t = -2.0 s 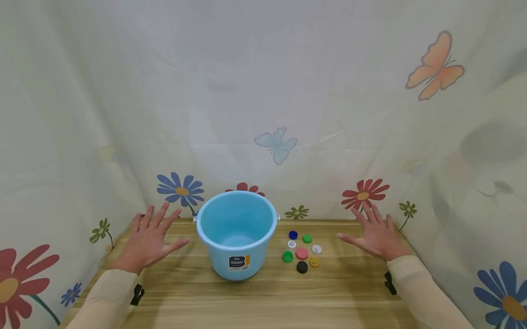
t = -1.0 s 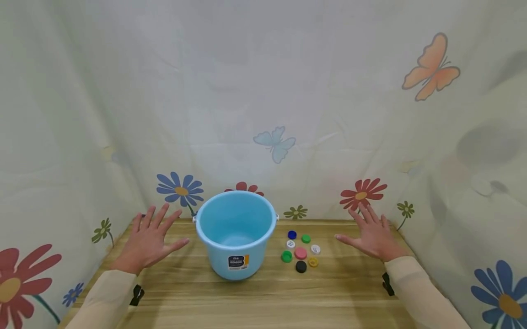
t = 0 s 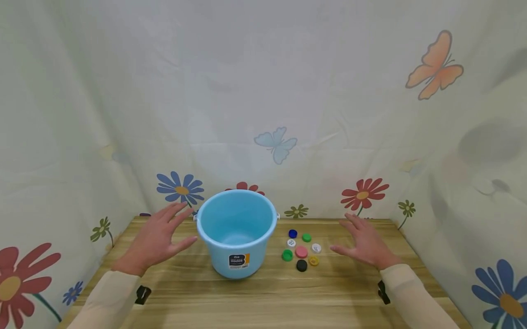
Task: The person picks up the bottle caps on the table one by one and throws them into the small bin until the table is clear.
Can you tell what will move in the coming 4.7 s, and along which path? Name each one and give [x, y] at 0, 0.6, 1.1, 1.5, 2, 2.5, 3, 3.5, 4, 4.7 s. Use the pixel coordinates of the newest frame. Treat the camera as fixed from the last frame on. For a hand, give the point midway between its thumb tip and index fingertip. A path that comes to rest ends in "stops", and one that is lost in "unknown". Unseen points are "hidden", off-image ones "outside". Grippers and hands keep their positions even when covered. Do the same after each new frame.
left hand: [192, 222] [198, 222] [211, 232] [218, 241] [220, 244] stops
right hand: [329, 233] [326, 236] [323, 238] [322, 239] [318, 242] [317, 244] [316, 245] [315, 245] stops

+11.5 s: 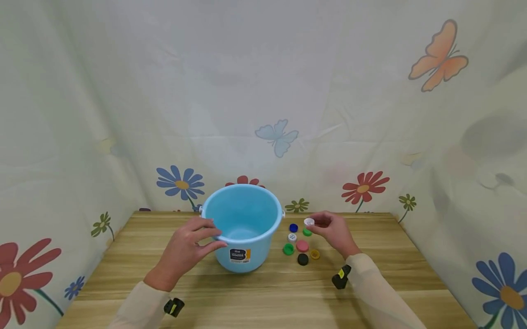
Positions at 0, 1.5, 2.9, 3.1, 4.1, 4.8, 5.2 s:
white bottle cap: [309, 222] [295, 209] [277, 202] [275, 202] [269, 198] stops
right hand: [302, 220] [288, 207] [271, 201] [268, 201] [263, 197] stops

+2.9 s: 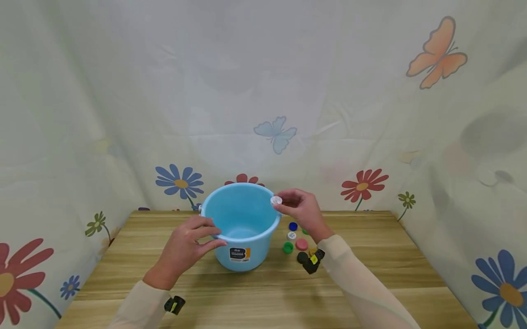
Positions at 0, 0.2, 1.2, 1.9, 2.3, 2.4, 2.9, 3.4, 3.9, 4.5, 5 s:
white bottle cap: [276, 200] [273, 200] [268, 197] [266, 195] [266, 196] [265, 196] [265, 196] [264, 195] [238, 234] stops
right hand: [270, 200] [267, 199] [262, 196] [260, 196] [259, 195] [259, 195] [259, 195] [258, 194] [259, 192] [269, 196] [279, 201]

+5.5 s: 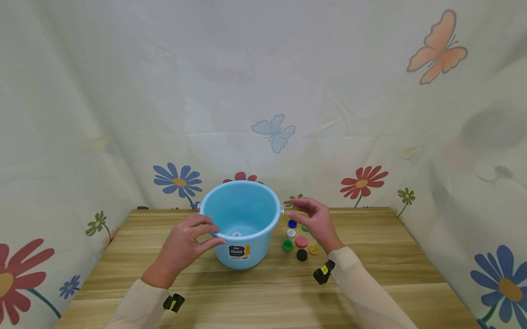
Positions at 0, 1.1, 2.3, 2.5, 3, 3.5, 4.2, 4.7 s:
right hand: [285, 206] [298, 221] [306, 232] [307, 234] [307, 238] [306, 241] [306, 244] [306, 246]

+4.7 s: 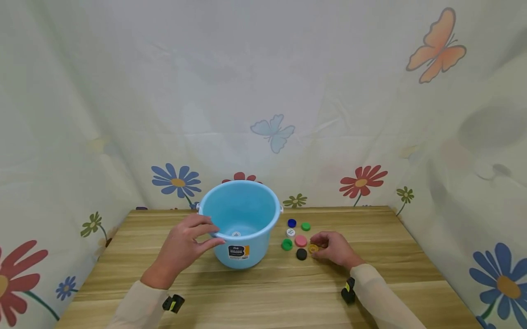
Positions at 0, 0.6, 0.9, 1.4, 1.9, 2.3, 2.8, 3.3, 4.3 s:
yellow bottle cap: [313, 249] [312, 248] [314, 248] [314, 245] [316, 240] [317, 235] [316, 228] [314, 220] [299, 209]
right hand: [305, 245] [305, 245] [305, 245] [306, 242] [307, 237] [308, 231] [308, 225] [306, 218] [292, 208]

